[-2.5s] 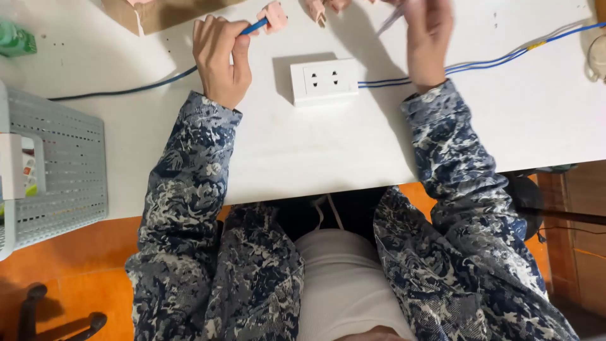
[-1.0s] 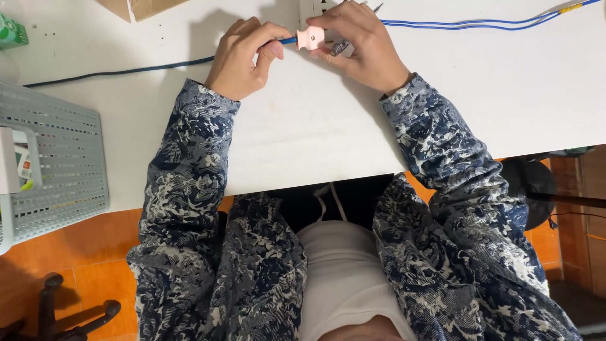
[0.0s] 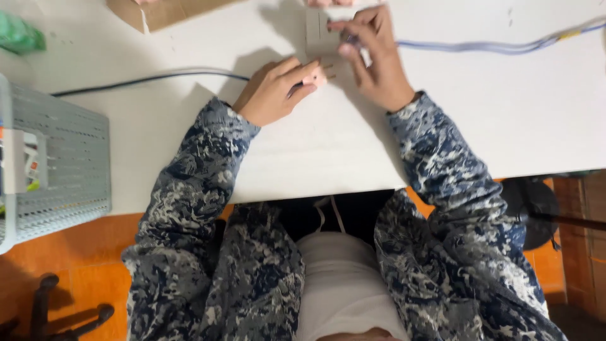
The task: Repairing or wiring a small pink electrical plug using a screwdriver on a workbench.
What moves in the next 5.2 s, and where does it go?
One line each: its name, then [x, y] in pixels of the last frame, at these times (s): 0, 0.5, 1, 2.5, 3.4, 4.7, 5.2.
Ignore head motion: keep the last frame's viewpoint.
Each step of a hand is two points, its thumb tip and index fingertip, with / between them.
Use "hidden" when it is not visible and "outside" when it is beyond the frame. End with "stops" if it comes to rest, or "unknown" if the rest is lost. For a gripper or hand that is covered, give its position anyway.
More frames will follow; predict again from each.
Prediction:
pink two-pin plug with blue cord: [315, 76] [320, 94] stops
small clear-handled screwdriver: [352, 40] [340, 56] [329, 73] [328, 75] [330, 72] stops
pink plug cover: [315, 76] [320, 94] [320, 94] [322, 93] stops
small metal screw: [314, 77] [320, 93] hidden hidden hidden hidden hidden
left hand: [314, 87]/[320, 64] [319, 101]/[312, 95] [320, 103]/[313, 93] [325, 102]/[320, 87] stops

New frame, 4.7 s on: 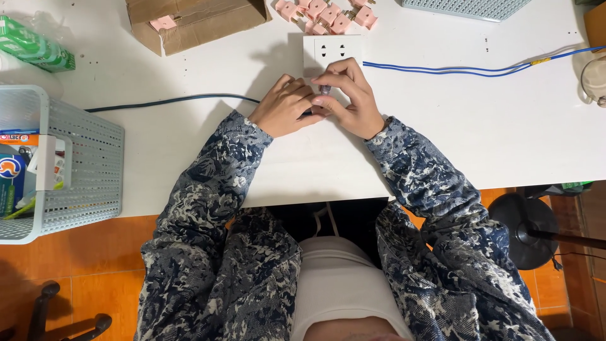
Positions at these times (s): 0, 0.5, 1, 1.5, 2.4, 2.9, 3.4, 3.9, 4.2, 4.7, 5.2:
pink two-pin plug with blue cord: [320, 108] [321, 107] [321, 108] [321, 107] [288, 72] [285, 69] [286, 69] [287, 68] [288, 71] [312, 101] [313, 109]
small clear-handled screwdriver: [325, 91] [325, 88] [327, 88] [329, 83] [345, 106] [339, 112] [326, 106] [347, 78] [361, 71] [336, 106] [332, 109]
pink plug cover: [320, 108] [321, 107] [321, 108] [321, 107] [287, 72] [284, 69] [285, 69] [287, 68] [287, 71] [312, 101] [313, 108]
white socket box with blue wires: [332, 53] [332, 53] [332, 53] [332, 53] [332, 53] [332, 53] [332, 53] [326, 59] [341, 57] [348, 55] [348, 55]
small metal screw: hidden hidden hidden hidden [309, 104] [309, 103] [306, 97] [302, 91] [302, 91] hidden hidden
left hand: [322, 117]/[317, 100] [322, 118]/[316, 101] [322, 118]/[316, 101] [321, 117]/[318, 101] [269, 62]/[274, 65] [264, 59]/[264, 67] unknown
right hand: [319, 95]/[314, 80] [324, 89]/[317, 75] [324, 90]/[316, 72] [325, 86]/[322, 68] [335, 104]/[322, 112] [328, 110]/[312, 113] [316, 102]/[302, 96] [339, 66]/[328, 60] [359, 61]/[343, 53] [312, 111]/[307, 90] [315, 115]/[314, 100]

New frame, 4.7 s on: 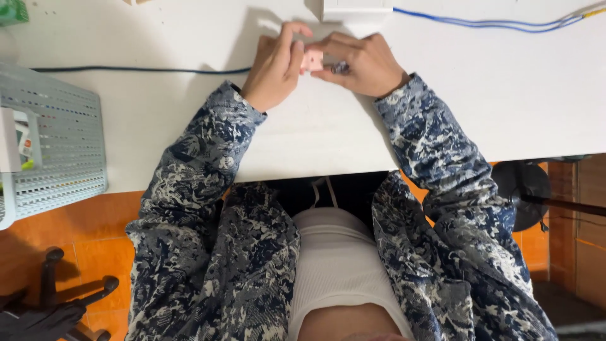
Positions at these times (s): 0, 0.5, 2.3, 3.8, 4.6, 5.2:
pink two-pin plug with blue cord: [312, 62] [314, 70] [317, 74] stops
small clear-handled screwdriver: [340, 67] [335, 70] [332, 51] [332, 48] [332, 50] [349, 44]
pink plug cover: [312, 61] [314, 69] hidden hidden hidden [331, 47]
left hand: [298, 47]/[308, 36] [289, 64]/[307, 53] [319, 82]/[313, 71] [324, 79]/[313, 71] [322, 80]/[312, 68] [281, 47]/[280, 41]
right hand: [312, 74]/[306, 47] [315, 78]/[315, 60] [339, 43]/[334, 44] [334, 52]/[325, 29] [329, 56]/[323, 30] [325, 54]/[335, 35]

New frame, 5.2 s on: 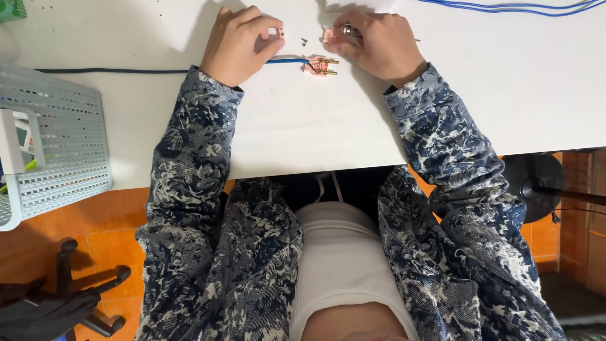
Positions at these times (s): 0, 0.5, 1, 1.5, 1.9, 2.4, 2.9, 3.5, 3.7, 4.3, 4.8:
small clear-handled screwdriver: [352, 32] [358, 14] [340, 32] [340, 29] [343, 30] [344, 27] [338, 32] stops
left hand: [282, 37]/[281, 31] [307, 66]/[304, 52] [311, 70]/[311, 63] [314, 68]/[311, 68] [314, 67]/[321, 63] [316, 67]/[324, 64] [316, 67]/[325, 63] [317, 72]/[327, 64] [316, 70]/[325, 65] [314, 71]/[321, 64] [315, 70]/[317, 66]
right hand: [327, 43]/[338, 23] [347, 15]/[349, 16] [342, 23]/[341, 24] [338, 33]/[331, 18] [344, 32]/[336, 19] [346, 32]/[339, 25] [333, 39]/[331, 23] [334, 39]/[328, 18] [336, 37]/[328, 17] [334, 37]/[328, 20] [339, 38]/[329, 16]

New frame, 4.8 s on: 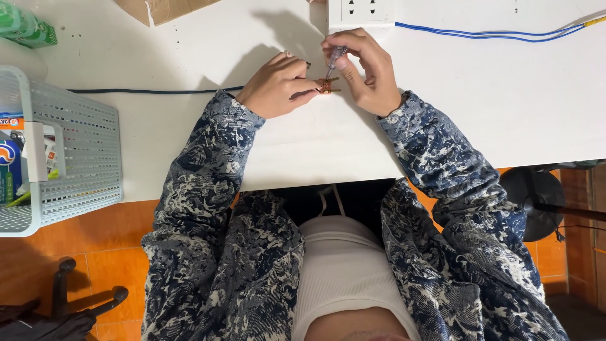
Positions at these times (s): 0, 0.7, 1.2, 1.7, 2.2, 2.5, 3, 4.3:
small clear-handled screwdriver: [335, 57] [338, 56] [338, 63] [335, 64] [334, 66] stops
right hand: [337, 61]/[328, 43] [339, 60]/[331, 37] [338, 64]/[332, 56] [326, 73]/[331, 62] [325, 77]/[328, 59] [325, 77]/[327, 58] [338, 74]/[325, 57] [332, 77]/[323, 60]

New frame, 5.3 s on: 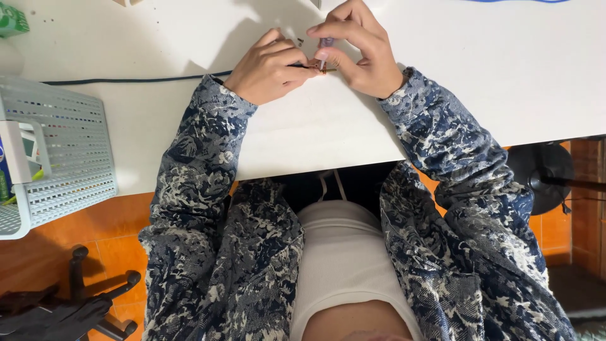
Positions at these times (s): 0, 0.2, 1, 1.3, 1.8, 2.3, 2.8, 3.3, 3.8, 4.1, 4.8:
small clear-handled screwdriver: [325, 47] [326, 45] [328, 42] [345, 37] [338, 63] [337, 65] [337, 55] stops
left hand: [311, 69]/[317, 75] [309, 69]/[319, 74] [313, 70]/[315, 76] [312, 71]/[319, 73] [312, 64]/[305, 71] [312, 67]/[306, 66] stops
right hand: [322, 50]/[312, 30] [325, 52]/[313, 29] [328, 42]/[317, 26] [324, 44]/[324, 39] [318, 72]/[321, 64] [320, 70]/[317, 66] [320, 58]/[325, 53] [321, 59]/[321, 51] [319, 58]/[324, 48] [320, 60]/[319, 52] [314, 63]/[327, 50]

